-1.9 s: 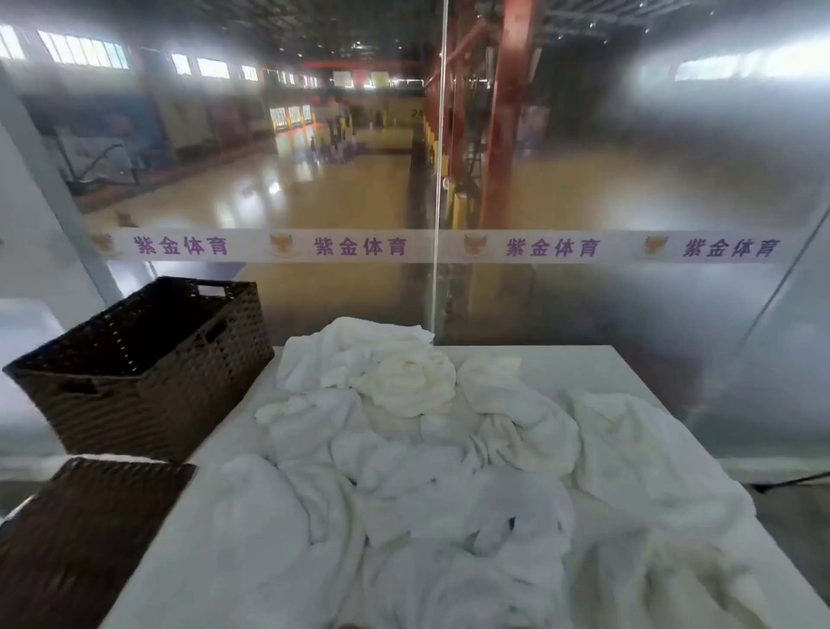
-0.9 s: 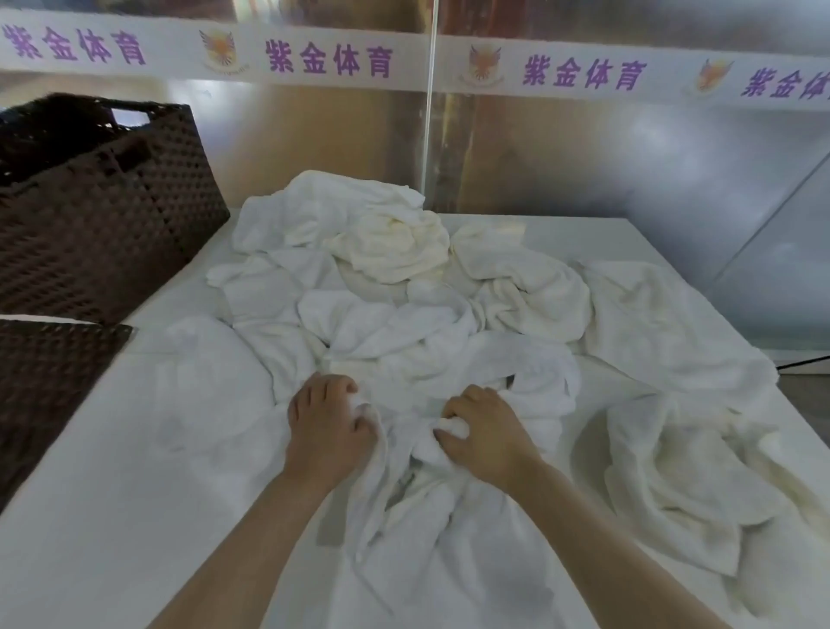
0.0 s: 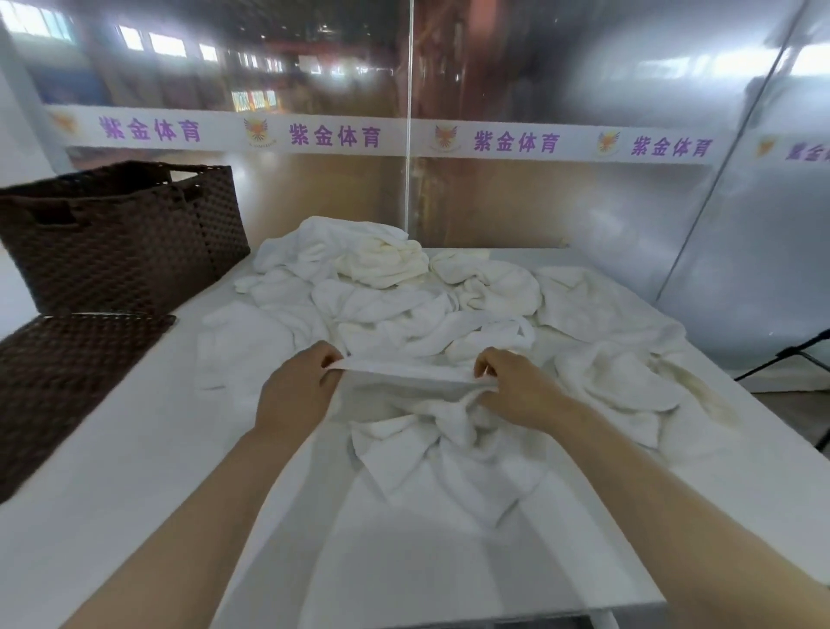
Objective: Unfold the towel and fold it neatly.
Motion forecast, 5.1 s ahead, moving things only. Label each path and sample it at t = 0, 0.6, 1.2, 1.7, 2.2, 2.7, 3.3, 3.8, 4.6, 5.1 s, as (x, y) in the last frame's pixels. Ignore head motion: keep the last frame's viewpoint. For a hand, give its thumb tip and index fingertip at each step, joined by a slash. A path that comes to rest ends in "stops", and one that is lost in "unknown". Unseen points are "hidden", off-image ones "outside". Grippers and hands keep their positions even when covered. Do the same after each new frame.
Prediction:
white towel: (428, 421) (411, 381) (373, 348) (424, 399) (454, 416) (452, 418) (430, 386) (407, 386) (368, 374) (310, 343)
left hand: (334, 365)/(337, 364) (285, 293)/(275, 291) (209, 206)/(205, 208) (388, 290)/(394, 294) (433, 335)/(430, 345) (434, 349)/(430, 357) (414, 311)/(422, 302) (394, 300)/(404, 297) (335, 239)/(347, 232) (273, 159)/(284, 153)
right hand: (485, 392)/(480, 378) (512, 380)/(501, 377) (499, 289)/(518, 308) (465, 319)/(466, 305) (492, 434)/(501, 437) (486, 447)/(501, 447) (452, 327)/(439, 320) (405, 302)/(411, 307) (391, 325)/(361, 320) (352, 313)/(333, 304)

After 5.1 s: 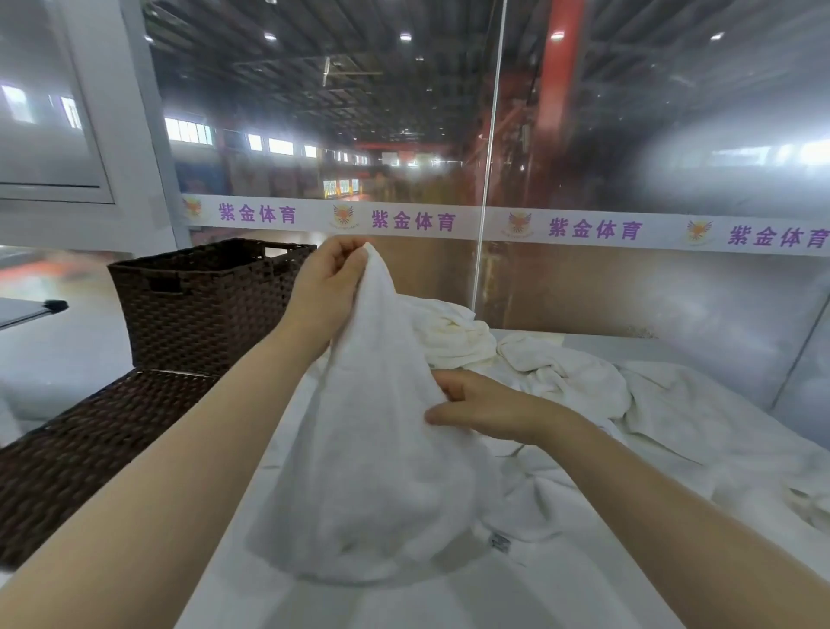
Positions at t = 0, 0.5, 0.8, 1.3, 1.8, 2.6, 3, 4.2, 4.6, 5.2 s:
white towel: (376, 447) (383, 417) (403, 387) (439, 324) (456, 338) (434, 409) (419, 464) (430, 598) (428, 622) outside
left hand: (362, 249)/(372, 244) (310, 241)/(319, 234) (298, 235)/(309, 230) (293, 217)/(300, 209) (296, 225)/(307, 223) (295, 262)/(306, 260) (295, 324)/(312, 335) (295, 502)/(301, 495) (275, 602)/(283, 609) outside
right hand: (423, 412)/(403, 398) (501, 413)/(527, 426) (532, 339)/(540, 356) (583, 211)/(593, 241) (591, 197)/(595, 231) (580, 286)/(594, 304) (617, 337)/(597, 350) (576, 517)/(569, 525) outside outside

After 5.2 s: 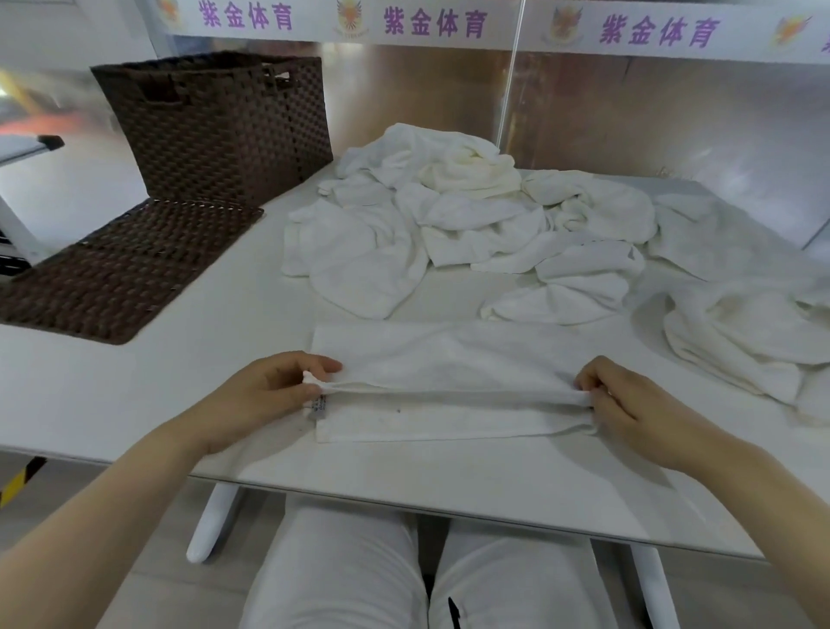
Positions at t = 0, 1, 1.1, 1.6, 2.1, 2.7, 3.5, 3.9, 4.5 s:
white towel: (451, 376) (467, 375) (468, 375) (477, 387) (495, 379) (434, 377) (453, 317) (477, 374) (465, 375)
left hand: (319, 390)/(332, 386) (373, 438)/(414, 386) (356, 439)/(406, 389) (371, 443)/(402, 418) (348, 407)/(377, 385) (347, 406)/(329, 379) (349, 326)/(350, 321) (313, 371)/(315, 370) (294, 372)/(318, 352)
right hand: (593, 392)/(592, 405) (561, 411)/(526, 379) (556, 390)/(528, 367) (592, 434)/(564, 425) (408, 455)/(405, 392) (417, 322)/(429, 347) (464, 225)/(475, 255) (362, 377)/(363, 377) (337, 385)/(347, 381)

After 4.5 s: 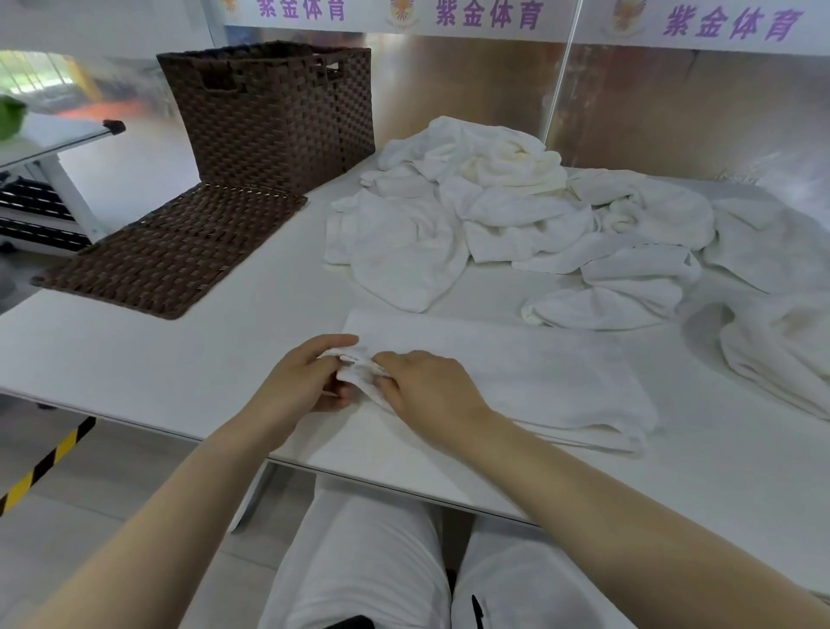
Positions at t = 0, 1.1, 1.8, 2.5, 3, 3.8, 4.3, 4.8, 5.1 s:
white towel: (506, 374) (498, 361) (495, 368) (496, 386) (493, 384) (498, 394) (494, 395) (498, 384) (476, 382)
left hand: (336, 358)/(360, 340) (365, 363)/(389, 357) (368, 389)/(402, 376) (359, 410)/(349, 407) (392, 399)/(413, 387) (377, 420)/(409, 404) (349, 412)/(393, 399) (518, 440)/(521, 430) (548, 442)/(566, 418)
right hand: (377, 374)/(385, 370) (616, 365)/(633, 353) (615, 435)/(600, 404) (649, 449)/(655, 424) (647, 426)/(626, 419) (678, 441)/(658, 453) (608, 351)/(621, 356) (621, 357)/(646, 390) (638, 412)/(651, 428)

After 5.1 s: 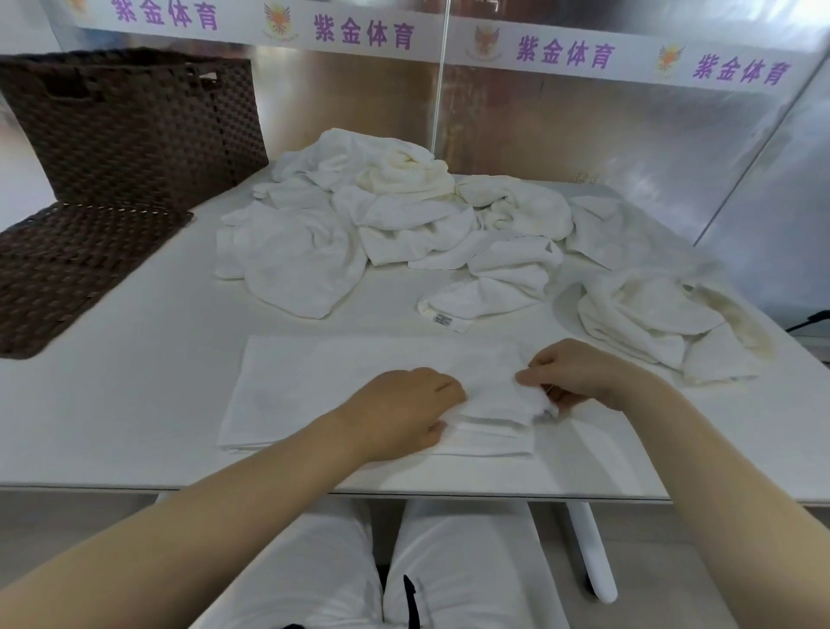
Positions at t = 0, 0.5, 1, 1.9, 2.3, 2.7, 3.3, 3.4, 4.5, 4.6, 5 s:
white towel: (376, 376) (401, 408) (406, 400) (326, 374) (256, 367) (221, 386) (215, 383) (237, 388) (166, 255) (141, 261) (137, 319)
left hand: (443, 419)/(459, 395) (387, 384)/(408, 367) (415, 404)/(419, 360) (449, 386)/(444, 378) (256, 386)/(245, 385) (192, 431)/(188, 428) (188, 376)/(169, 345) (218, 350)/(205, 314) (172, 265)/(176, 240) (141, 270)/(144, 252) (130, 369)/(130, 323)
right hand: (515, 380)/(527, 392) (515, 375)/(536, 393) (494, 354)/(504, 357) (429, 280)/(427, 288) (285, 288)/(296, 300) (208, 323)/(247, 318) (271, 287)/(267, 277) (302, 311)/(302, 304) (232, 267)/(214, 228) (233, 298)/(201, 260) (198, 360)/(208, 310)

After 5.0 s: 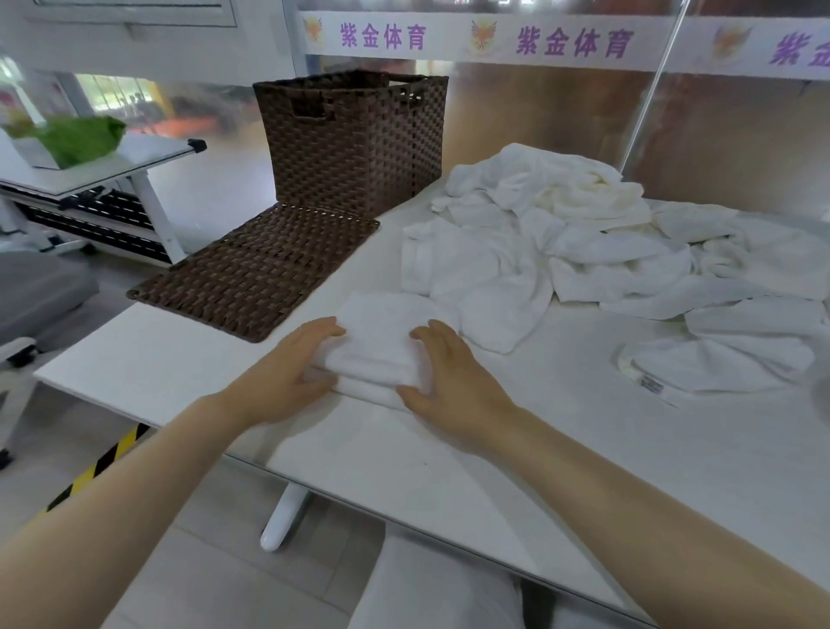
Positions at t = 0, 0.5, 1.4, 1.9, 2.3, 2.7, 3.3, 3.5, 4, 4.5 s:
white towel: (383, 348) (362, 346) (374, 345) (403, 339) stops
white towel: (733, 344) (733, 344) (733, 344) (752, 345) (758, 355) (719, 363) (720, 416) (706, 429) (725, 463) (672, 386)
left hand: (338, 375)/(344, 331) (313, 331)/(334, 338) (375, 320)/(376, 292) (594, 385)/(606, 354) (688, 410)/(680, 368) (593, 370)/(626, 356) (562, 346)/(577, 348) (580, 325)/(597, 331) (701, 448)/(708, 426) (511, 318)/(517, 309)
right hand: (400, 383)/(412, 332) (394, 391)/(399, 336) (491, 364)/(488, 316) (705, 407)/(712, 382) (701, 407)/(702, 408) (763, 378)/(761, 347) (792, 431)/(816, 472) (783, 363)/(782, 379) (761, 376)/(752, 377) outside

